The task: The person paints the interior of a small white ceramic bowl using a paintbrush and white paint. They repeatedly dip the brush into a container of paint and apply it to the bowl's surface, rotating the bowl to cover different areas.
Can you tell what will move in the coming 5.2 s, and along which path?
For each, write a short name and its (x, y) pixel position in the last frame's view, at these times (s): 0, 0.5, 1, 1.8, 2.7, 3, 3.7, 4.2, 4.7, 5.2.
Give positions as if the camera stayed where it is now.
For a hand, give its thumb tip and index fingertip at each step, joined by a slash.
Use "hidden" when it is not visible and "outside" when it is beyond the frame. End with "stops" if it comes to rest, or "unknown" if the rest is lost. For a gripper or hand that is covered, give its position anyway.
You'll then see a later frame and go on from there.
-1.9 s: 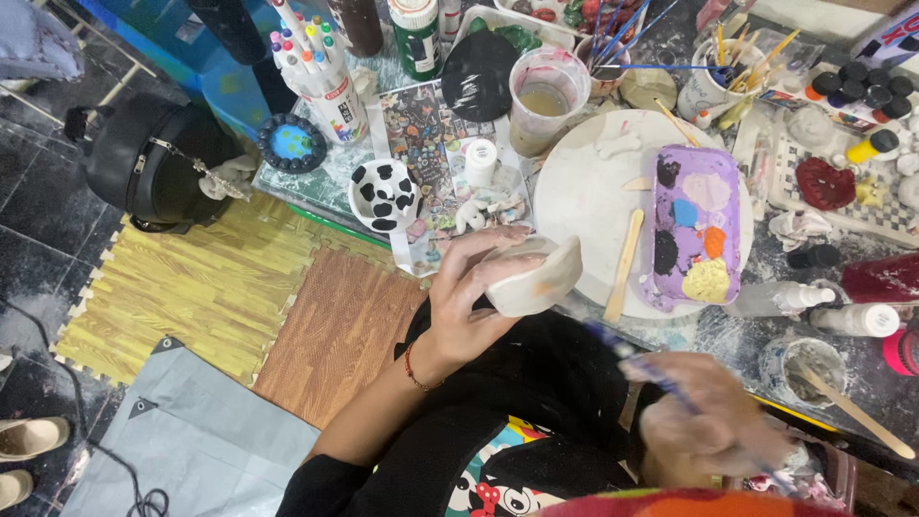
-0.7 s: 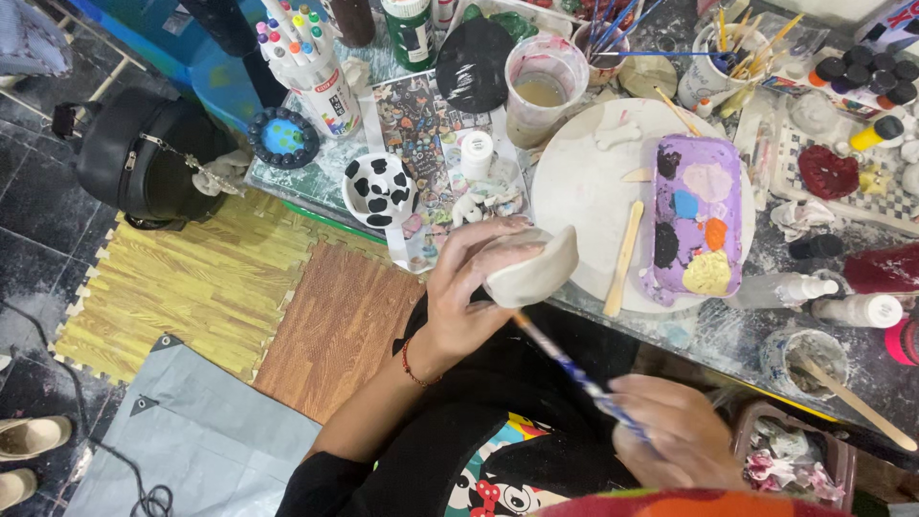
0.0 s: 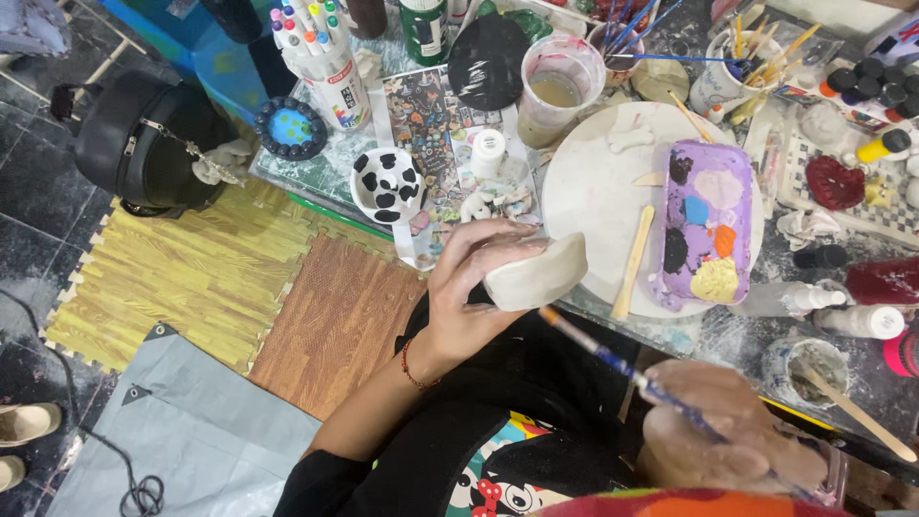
small white clay bowl: (537, 273) (543, 284) (545, 292) (562, 334) (563, 335) (562, 334) (558, 329) stops
blue-handled paintbrush: (669, 401) (763, 364) (657, 382) (608, 320) (615, 326) (614, 323) (670, 327) (625, 330) (621, 322) (662, 313)
left hand: (546, 297)/(533, 246) (549, 308)/(541, 255) (550, 322)/(544, 263) (553, 368)/(578, 314) (556, 369)/(581, 317) (555, 369)/(582, 316) (552, 366)/(579, 312) stops
right hand: (682, 416)/(685, 373) (805, 422)/(842, 375) (727, 444)/(737, 387) (566, 384)/(582, 314) (560, 376)/(585, 321) (559, 372)/(586, 321) (677, 359)/(645, 334) (558, 366)/(585, 313) (552, 361)/(583, 316) (689, 344)/(647, 323)

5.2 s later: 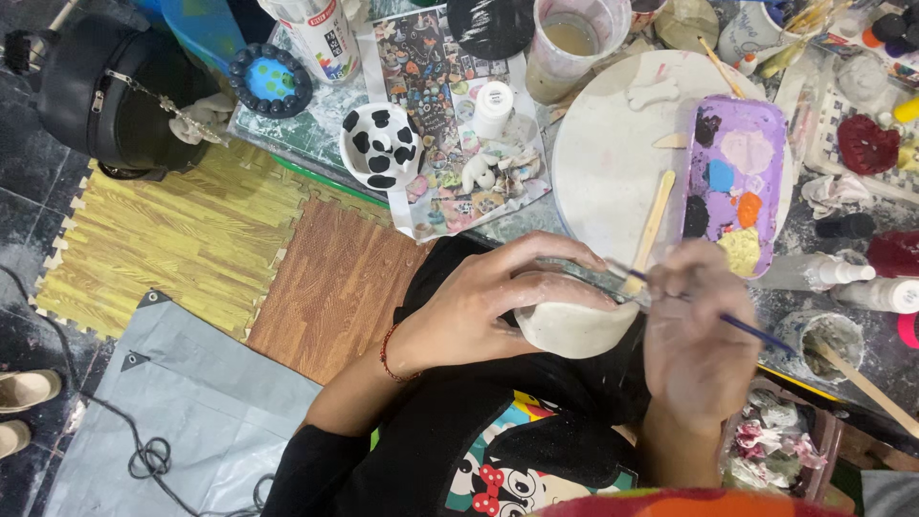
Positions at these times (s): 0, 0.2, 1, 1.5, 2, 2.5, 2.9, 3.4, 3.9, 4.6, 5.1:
blue-handled paintbrush: (696, 306) (670, 305) (638, 333) (639, 338) (633, 329) (636, 331) (626, 324) (626, 323) (624, 314) (623, 311) (620, 307)
left hand: (564, 354)/(602, 301) (567, 355)/(599, 312) (570, 365)/(607, 319) (567, 373)/(602, 324) (568, 368)/(604, 320) (570, 368)/(605, 322) (568, 362)/(607, 315) (566, 346)/(609, 310) (564, 344)/(608, 311) stops
right hand: (728, 343)/(677, 315) (656, 316)/(645, 299) (576, 372)/(602, 336) (577, 377)/(599, 335) (568, 368)/(599, 336) (583, 373)/(599, 330) (570, 364)/(601, 321) (564, 361)/(593, 319) (566, 354)/(597, 317) (561, 350)/(596, 316) (569, 354)/(592, 310)

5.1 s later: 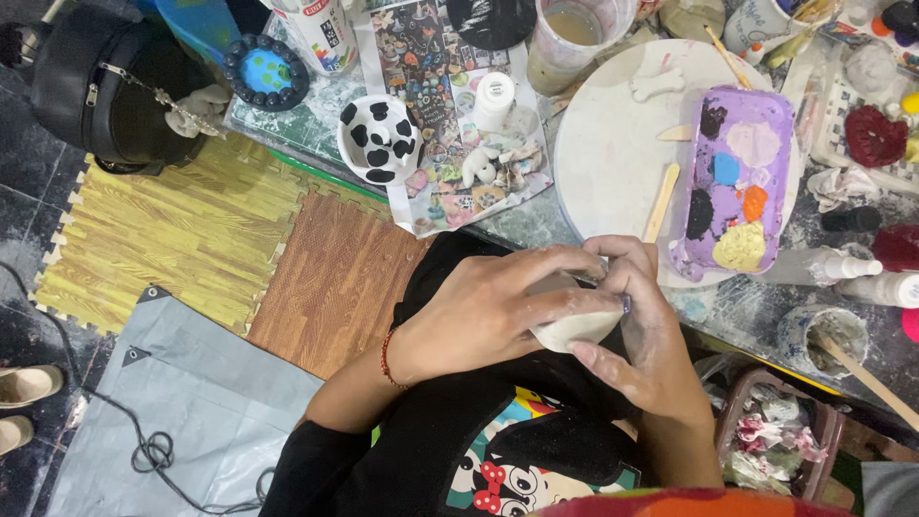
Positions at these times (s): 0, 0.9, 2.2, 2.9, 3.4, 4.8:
right hand: (573, 349)/(596, 304) (566, 351)/(594, 306) (580, 359)/(597, 305) (567, 348)/(593, 303) (579, 354)/(596, 310) (606, 356)/(603, 294)

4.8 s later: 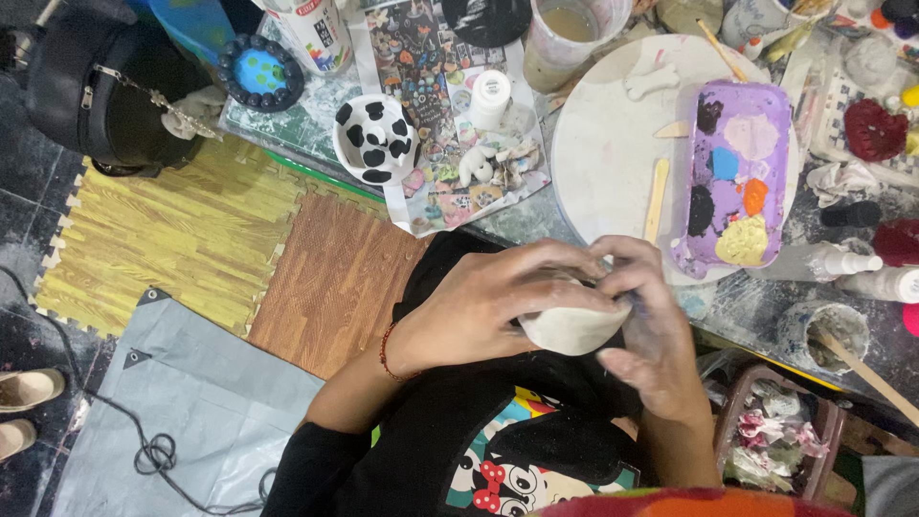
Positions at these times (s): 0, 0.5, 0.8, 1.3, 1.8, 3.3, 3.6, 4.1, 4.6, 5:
blue-handled paintbrush: hidden (670, 343) (667, 343) (661, 347) (664, 350) (657, 346) stops
left hand: (562, 344)/(604, 302) (553, 347)/(563, 298) (555, 346)/(576, 300) (556, 351)/(579, 304) stops
right hand: (601, 355)/(598, 292) (600, 364)/(608, 311) (591, 360)/(607, 316) (582, 363)/(600, 317) (583, 362)/(604, 319) (586, 366)/(602, 325) (583, 362)/(603, 324) (585, 364)/(599, 324) (585, 366)/(600, 325) (578, 362)/(598, 325)

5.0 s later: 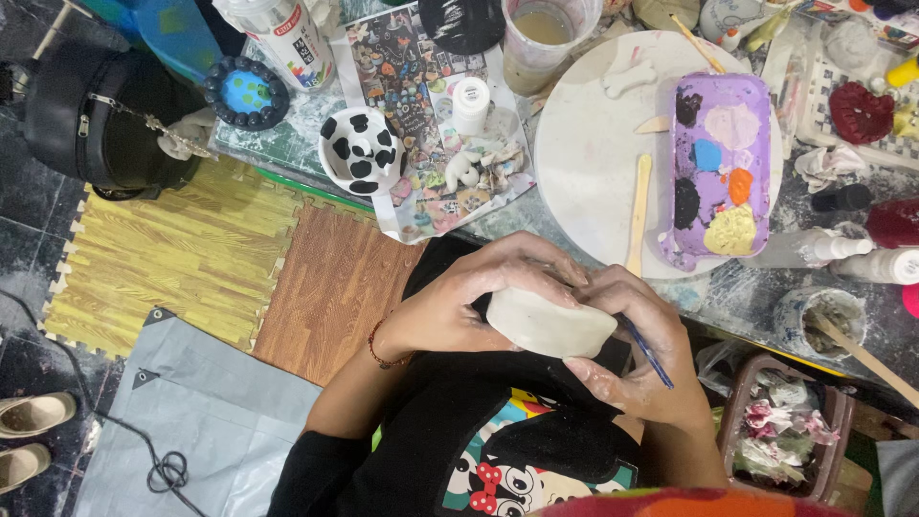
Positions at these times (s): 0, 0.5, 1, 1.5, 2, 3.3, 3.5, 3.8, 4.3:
right hand: (568, 361)/(587, 323) (571, 364)/(587, 324) (573, 363)/(586, 323) (577, 366)/(587, 326) (591, 363)/(590, 332) (584, 361)/(594, 333) stops

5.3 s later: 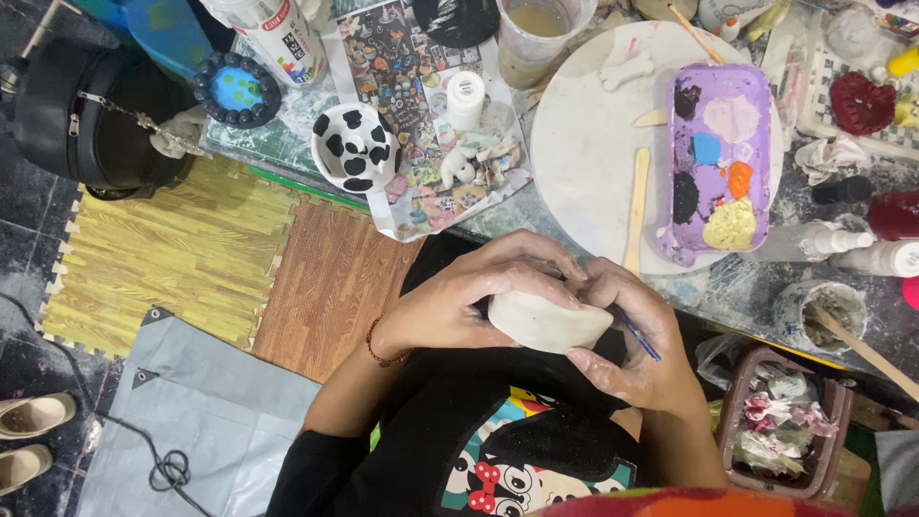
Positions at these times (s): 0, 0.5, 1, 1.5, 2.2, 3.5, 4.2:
left hand: (536, 354)/(563, 307) (540, 350)/(577, 302) (536, 349)/(571, 300) (537, 350)/(573, 301) (530, 353)/(564, 306) (529, 364)/(567, 320) (553, 356)/(583, 328)

